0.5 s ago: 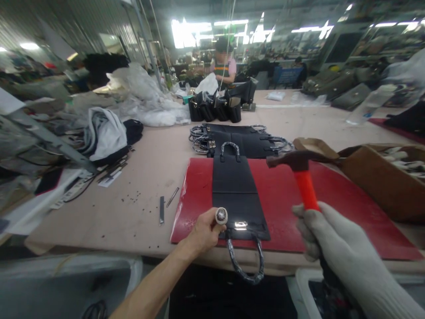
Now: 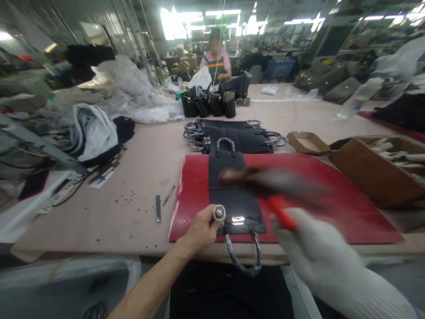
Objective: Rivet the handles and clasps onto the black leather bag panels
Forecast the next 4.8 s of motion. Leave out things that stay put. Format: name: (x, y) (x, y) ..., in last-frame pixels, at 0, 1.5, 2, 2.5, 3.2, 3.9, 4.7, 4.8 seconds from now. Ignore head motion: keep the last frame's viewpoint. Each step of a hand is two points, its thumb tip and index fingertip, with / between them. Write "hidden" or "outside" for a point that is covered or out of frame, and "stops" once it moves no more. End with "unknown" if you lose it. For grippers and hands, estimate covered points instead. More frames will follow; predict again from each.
claw hammer with orange and black handle: (287, 220) (300, 220) stops
tape-wrapped punch tool: (219, 214) (216, 217) (215, 216) (215, 218) (209, 217) (196, 210) (228, 212) (229, 212)
left hand: (220, 222)/(222, 220) (221, 222)/(223, 217) (220, 223)/(222, 216) (221, 222)/(222, 219) (217, 221)/(218, 215) (208, 211)/(205, 209) (238, 216)/(237, 211) (239, 217)/(238, 212)

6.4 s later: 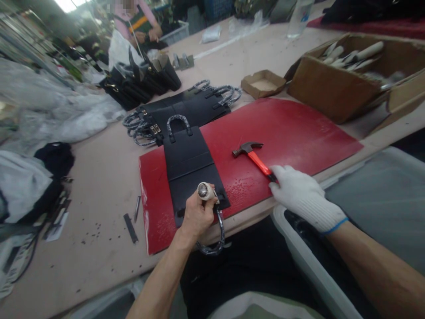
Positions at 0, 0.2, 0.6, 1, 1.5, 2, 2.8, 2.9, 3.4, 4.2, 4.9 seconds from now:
claw hammer with orange and black handle: (270, 174) (266, 176) (262, 168) (281, 176) (266, 192) (258, 160) (266, 163) stops
tape-wrapped punch tool: (206, 192) (206, 192) (207, 191) (209, 193) (211, 192) (211, 192) (112, 229) (102, 233) (106, 240) stops
left hand: (213, 197)/(215, 189) (214, 197)/(215, 189) (214, 197)/(216, 195) stops
right hand: (273, 182)/(273, 175) (263, 184)/(261, 177) (254, 168)/(255, 177) (270, 191)/(282, 197) (266, 194)/(279, 201) (247, 179)/(246, 164) (223, 204)/(215, 189) (223, 203)/(215, 189) (207, 205)/(210, 199) (216, 203)/(214, 210) (217, 210)/(204, 206)

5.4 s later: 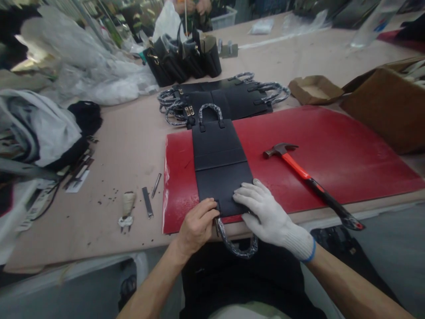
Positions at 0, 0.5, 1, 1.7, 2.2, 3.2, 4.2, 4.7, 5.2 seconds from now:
claw hammer with orange and black handle: (305, 175) (305, 175) (305, 175) (305, 175) (305, 175) (305, 175) (302, 182) (317, 172) (323, 221)
flat steel chisel punch: (147, 202) (147, 202) (147, 197) (163, 196) (211, 197) (213, 199) (225, 199) stops
left hand: (209, 214)/(220, 215) (209, 217)/(220, 214) (148, 198)/(143, 207) (170, 196)/(164, 195) (217, 198)/(216, 194) (217, 200)/(217, 196) (226, 204)/(229, 199) stops
right hand: (249, 213)/(234, 199) (242, 209)/(234, 193) (238, 206)/(231, 191) (240, 210)/(232, 194) (241, 209)/(233, 192) (241, 210)/(233, 193) (308, 194)/(307, 188) (305, 181)/(302, 191) (334, 229)/(316, 229)

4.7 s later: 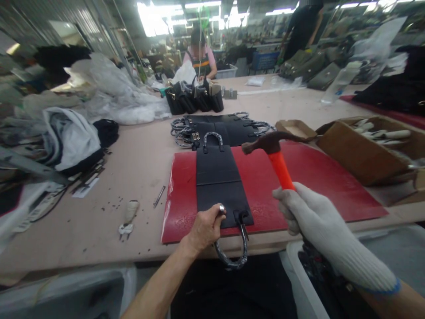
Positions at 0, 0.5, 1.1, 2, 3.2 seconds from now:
claw hammer with orange and black handle: (289, 189) (290, 222) (280, 199) (289, 197) (289, 197)
flat steel chisel punch: (222, 209) (222, 210) (218, 211) (206, 208) (221, 208)
left hand: (222, 216)/(226, 212) (221, 216)/(226, 212) (222, 216)/(224, 211) (213, 210)/(215, 206) (224, 212)/(226, 210)
right hand: (279, 193)/(279, 202) (291, 221)/(285, 226) (269, 205)/(271, 196) (236, 222)/(233, 201) (250, 217)/(244, 203)

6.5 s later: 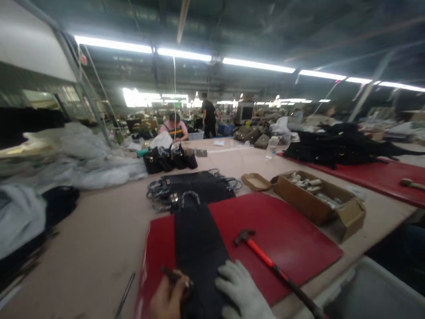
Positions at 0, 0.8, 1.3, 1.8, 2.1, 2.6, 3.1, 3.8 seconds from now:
flat steel chisel punch: (177, 277) (108, 286) (110, 290) (113, 294) stops
thin round metal punch: (125, 295) (125, 295) (134, 278) (127, 278) (198, 279) (205, 283) (210, 290) (213, 286)
left hand: (174, 271)/(177, 273) (105, 298)/(99, 298) (134, 280)/(128, 287) (137, 269)/(135, 269) (199, 276)/(194, 274) (205, 281)/(204, 284) (209, 290)/(212, 290) (211, 292)/(217, 295)
right hand: (230, 304)/(216, 279) (224, 300)/(215, 280) (224, 297)/(214, 280) (225, 301)/(214, 280) (223, 302)/(214, 280) (224, 301)/(215, 279) (224, 302)/(215, 281) (266, 265)/(265, 251)

